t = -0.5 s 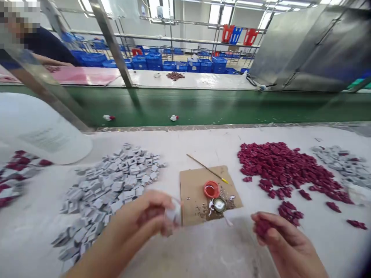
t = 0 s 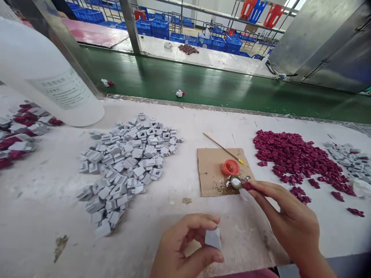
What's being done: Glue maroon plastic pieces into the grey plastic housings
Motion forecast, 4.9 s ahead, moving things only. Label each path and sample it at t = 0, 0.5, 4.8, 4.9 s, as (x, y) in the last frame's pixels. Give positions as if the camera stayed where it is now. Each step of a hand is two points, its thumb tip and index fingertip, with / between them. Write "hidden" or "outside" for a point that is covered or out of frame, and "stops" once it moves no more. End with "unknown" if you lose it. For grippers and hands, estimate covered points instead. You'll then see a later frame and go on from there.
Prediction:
grey plastic housing: (213, 239) (213, 234) (113, 81) (113, 81)
maroon plastic piece: (247, 186) (241, 181) hidden hidden
left hand: (221, 251)/(213, 228) (216, 244)/(212, 218) unknown
right hand: (254, 192)/(249, 185) (245, 185)/(238, 181) (250, 190)/(244, 185) (246, 187)/(239, 183)

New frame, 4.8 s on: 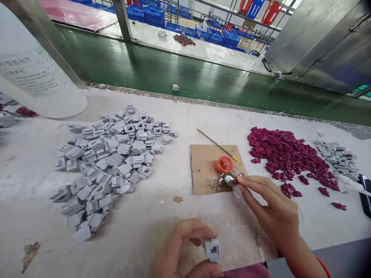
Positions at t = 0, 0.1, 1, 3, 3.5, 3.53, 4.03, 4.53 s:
grey plastic housing: hidden hidden (205, 226) (187, 85) stops
maroon plastic piece: (236, 181) (233, 181) (227, 233) (190, 88) stops
grey plastic housing: (173, 134) (173, 134) (173, 134) (179, 131) (193, 172) (194, 175) (216, 238) (215, 238)
maroon plastic piece: hidden hidden hidden hidden (232, 181) (232, 181) (244, 184) (231, 240)
right hand: (243, 187)/(237, 182) (239, 185)/(232, 181) (231, 235)/(226, 232) unknown

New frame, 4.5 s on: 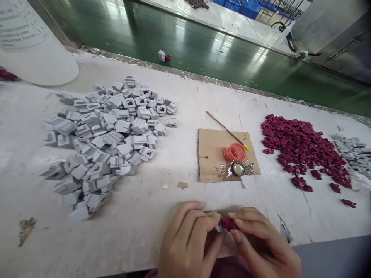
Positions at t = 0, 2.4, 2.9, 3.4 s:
grey plastic housing: (219, 225) (179, 64) stops
maroon plastic piece: (228, 224) (184, 68) stops
grey plastic housing: (172, 122) (199, 113) (210, 170) (221, 228)
maroon plastic piece: hidden (312, 204) (276, 183) (248, 171)
left hand: (217, 227)/(220, 225) (202, 114)/(205, 115) unknown
right hand: (235, 228)/(234, 227) (325, 207)/(302, 199) (280, 189)/(279, 179) (254, 178)/(251, 171)

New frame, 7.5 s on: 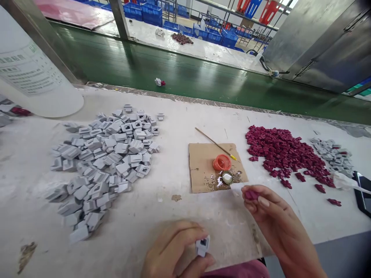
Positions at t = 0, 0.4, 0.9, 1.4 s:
grey plastic housing: (202, 245) (211, 244) (205, 237) (204, 234)
maroon plastic piece: (251, 195) (257, 206) (233, 178) (229, 201)
left hand: (209, 250)/(207, 237) (223, 254)/(211, 231) (215, 247)/(208, 233) (209, 242)/(207, 237)
right hand: (256, 195)/(251, 189) (255, 206)/(251, 192) (239, 180)/(235, 175) (239, 208)/(234, 201)

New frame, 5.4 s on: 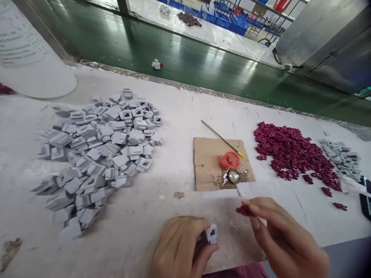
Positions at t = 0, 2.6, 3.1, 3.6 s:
grey plastic housing: (212, 234) (167, 69) stops
grey plastic housing: hidden (207, 109) (209, 172) (211, 247)
maroon plastic piece: hidden (367, 219) (278, 197) (239, 177)
left hand: (217, 243)/(210, 229) (184, 120)/(179, 121) unknown
right hand: (252, 216)/(245, 210) (322, 223)/(313, 203) (273, 200)/(273, 189) (245, 181)/(241, 175)

